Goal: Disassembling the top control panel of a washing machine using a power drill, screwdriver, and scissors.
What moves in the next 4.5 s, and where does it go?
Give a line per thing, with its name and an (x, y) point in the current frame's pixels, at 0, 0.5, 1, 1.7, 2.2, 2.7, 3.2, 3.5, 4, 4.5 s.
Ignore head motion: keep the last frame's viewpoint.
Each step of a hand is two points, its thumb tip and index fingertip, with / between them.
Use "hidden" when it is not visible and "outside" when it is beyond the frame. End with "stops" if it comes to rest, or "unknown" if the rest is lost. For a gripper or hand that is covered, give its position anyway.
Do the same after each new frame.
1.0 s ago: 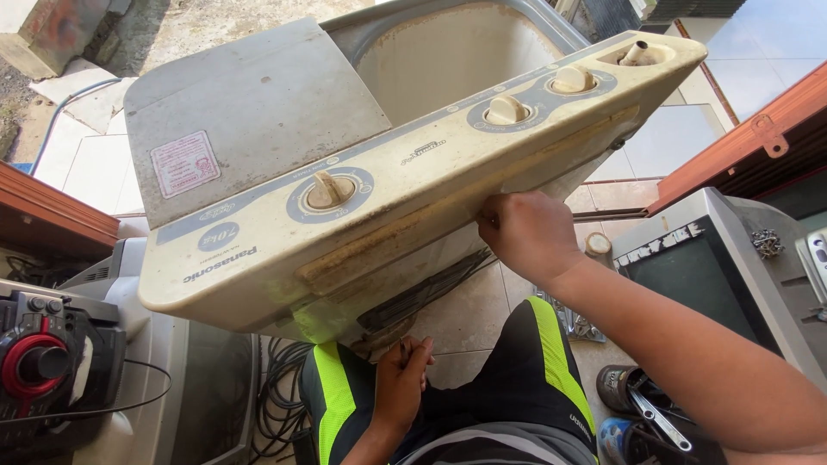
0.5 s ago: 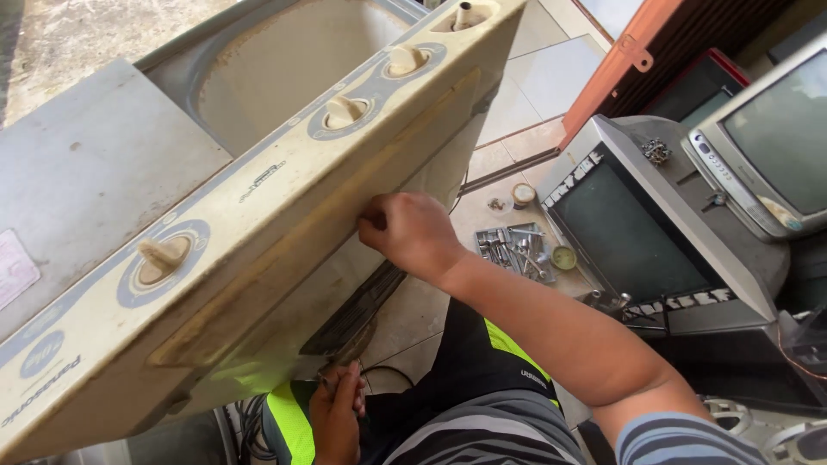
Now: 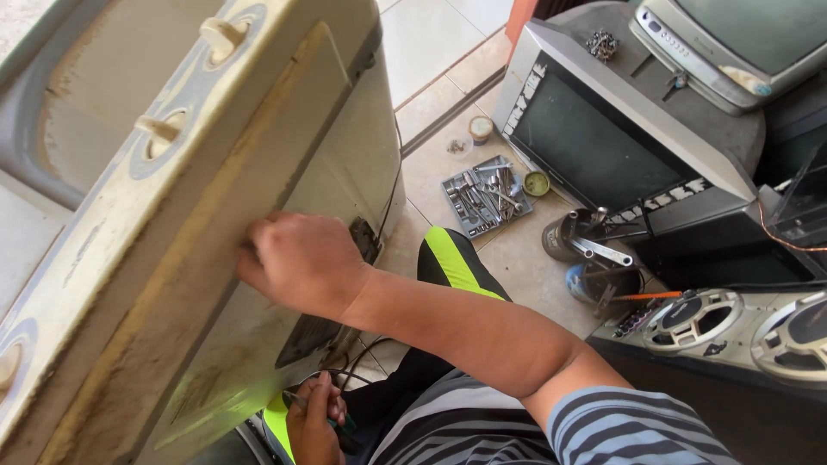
green-handled screwdriver: (326, 412) (342, 413) (348, 403) (354, 400) (352, 400) (357, 398) (356, 395) (338, 382) (358, 377) (408, 353)
left hand: (325, 374)/(336, 398) (337, 372)/(349, 396) (349, 360)/(361, 384) (351, 355)/(364, 382) (348, 357)/(360, 383) (352, 354)/(365, 377) (351, 354)/(364, 378) (335, 339)/(346, 362) (358, 331)/(368, 354) (402, 307)/(414, 329)
right hand: (242, 252)/(273, 258) (277, 245)/(270, 264) (253, 255)/(245, 250) (254, 257)/(249, 253) (254, 254)/(258, 246) (253, 259)/(256, 255) (264, 238)/(257, 257) (295, 244)/(284, 246) (570, 249)/(579, 249) (539, 272)/(537, 274)

